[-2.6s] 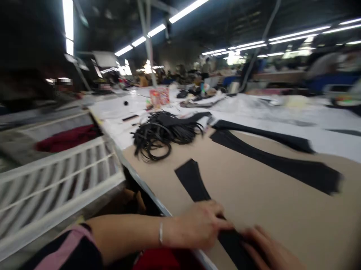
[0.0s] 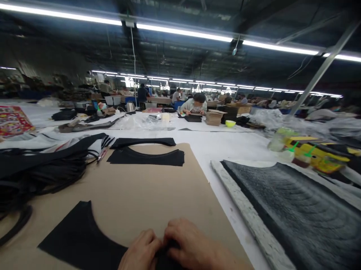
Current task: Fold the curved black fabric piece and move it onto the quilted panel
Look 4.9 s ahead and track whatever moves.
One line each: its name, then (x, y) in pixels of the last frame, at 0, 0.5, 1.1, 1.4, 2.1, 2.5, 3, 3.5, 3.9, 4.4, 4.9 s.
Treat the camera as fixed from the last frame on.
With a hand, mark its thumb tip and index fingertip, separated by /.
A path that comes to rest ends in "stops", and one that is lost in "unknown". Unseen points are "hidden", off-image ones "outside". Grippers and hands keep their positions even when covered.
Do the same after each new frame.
left hand: (147, 254)/(164, 251) (153, 266)/(166, 246) (152, 267)/(168, 245) (160, 254)/(175, 239) (164, 258)/(178, 241) (162, 264)/(178, 241) (166, 258)/(180, 238) (166, 261)/(180, 239) (170, 257)/(184, 236) (173, 255)/(186, 239) (174, 255)/(187, 239)
right hand: (172, 251)/(169, 248) (176, 246)/(175, 250) (181, 243)/(178, 248) (181, 241)/(177, 246) (187, 241)/(184, 244) (190, 242)/(185, 247) (190, 238)/(183, 243) (193, 239)/(184, 241) (195, 237)/(186, 239) (207, 239)/(190, 234) (203, 248)/(188, 232)

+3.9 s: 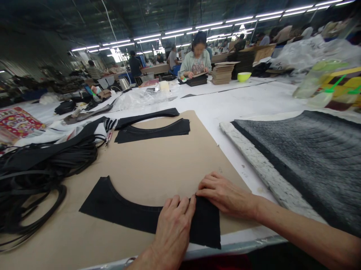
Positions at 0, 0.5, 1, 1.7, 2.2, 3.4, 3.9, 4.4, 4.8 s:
left hand: (183, 212)/(195, 196) (186, 211)/(196, 198) (187, 210)/(197, 198) (187, 212)/(198, 196) (187, 211)/(198, 195) (187, 212)/(199, 196) (183, 224)/(187, 206) (158, 220)/(167, 208) (163, 222)/(170, 207)
right hand: (205, 196)/(197, 198) (217, 196)/(200, 194) (214, 203)/(198, 192) (218, 204)/(201, 192) (217, 204)/(201, 189) (234, 203)/(211, 185) (206, 209)/(193, 190) (188, 221)/(173, 205) (194, 209)/(181, 194)

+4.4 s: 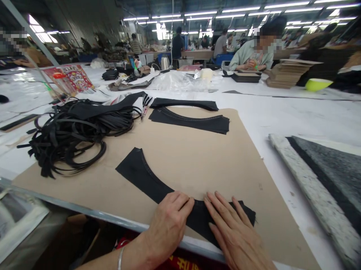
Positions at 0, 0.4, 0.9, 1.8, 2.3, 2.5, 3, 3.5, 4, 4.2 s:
curved black fabric piece with folded edge: (178, 204) (178, 204) (185, 210) (166, 219) (166, 219) (164, 218) (166, 215) stops
left hand: (186, 207)/(196, 200) (189, 211)/(198, 201) (183, 206)/(195, 197) (182, 236)/(186, 212) (184, 234)/(184, 208) (186, 232)/(184, 209) (184, 228)/(182, 212) (185, 228)/(186, 214) stops
right hand: (216, 223)/(205, 201) (227, 215)/(216, 194) (216, 211)/(209, 203) (191, 239)/(189, 218) (197, 240)/(196, 235) (199, 237)/(195, 241) (200, 237)/(191, 236) (202, 240)/(189, 242) (198, 237)/(194, 247) (198, 237)/(194, 249)

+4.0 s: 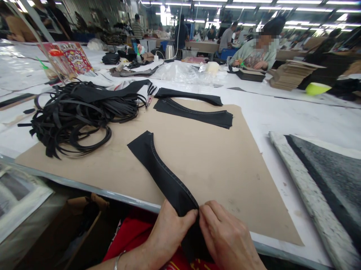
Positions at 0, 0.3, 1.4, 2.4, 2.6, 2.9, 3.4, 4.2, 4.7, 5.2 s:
left hand: (196, 208)/(195, 194) (196, 207)/(195, 195) (198, 211)/(191, 189) (197, 209)/(189, 191) (198, 207)/(192, 192) (196, 206)/(197, 198) (194, 207)/(196, 206) (194, 205)/(196, 206) stops
right hand: (205, 215)/(201, 222) (206, 214)/(202, 223) (204, 204)/(204, 215) (207, 205)/(204, 211) (207, 207)/(202, 214) (205, 208)/(202, 216) (204, 207)/(200, 217) stops

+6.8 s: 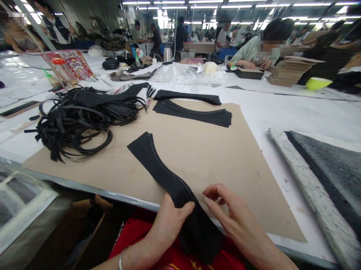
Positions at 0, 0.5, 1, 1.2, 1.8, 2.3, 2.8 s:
curved black fabric piece with folded edge: (178, 191) (189, 199) (193, 197) stops
left hand: (194, 201)/(190, 190) (201, 209)/(195, 225) (195, 193)/(204, 194) (196, 194)/(203, 195) (195, 198)/(206, 195) (193, 198)/(203, 196) (194, 201)/(206, 195)
right hand: (208, 201)/(203, 200) (224, 203)/(213, 193) (223, 201)/(206, 192) (223, 203)/(204, 193) (227, 205)/(207, 194) (221, 208)/(203, 196) (230, 200)/(211, 187)

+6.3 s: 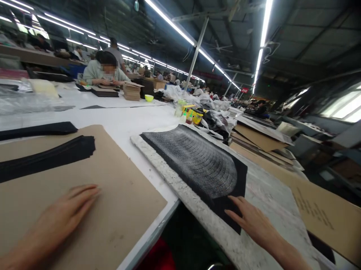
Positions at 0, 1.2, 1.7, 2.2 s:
left hand: (105, 199)/(116, 190) (225, 206)/(222, 205) (226, 203)/(225, 202) (216, 167)/(200, 163)

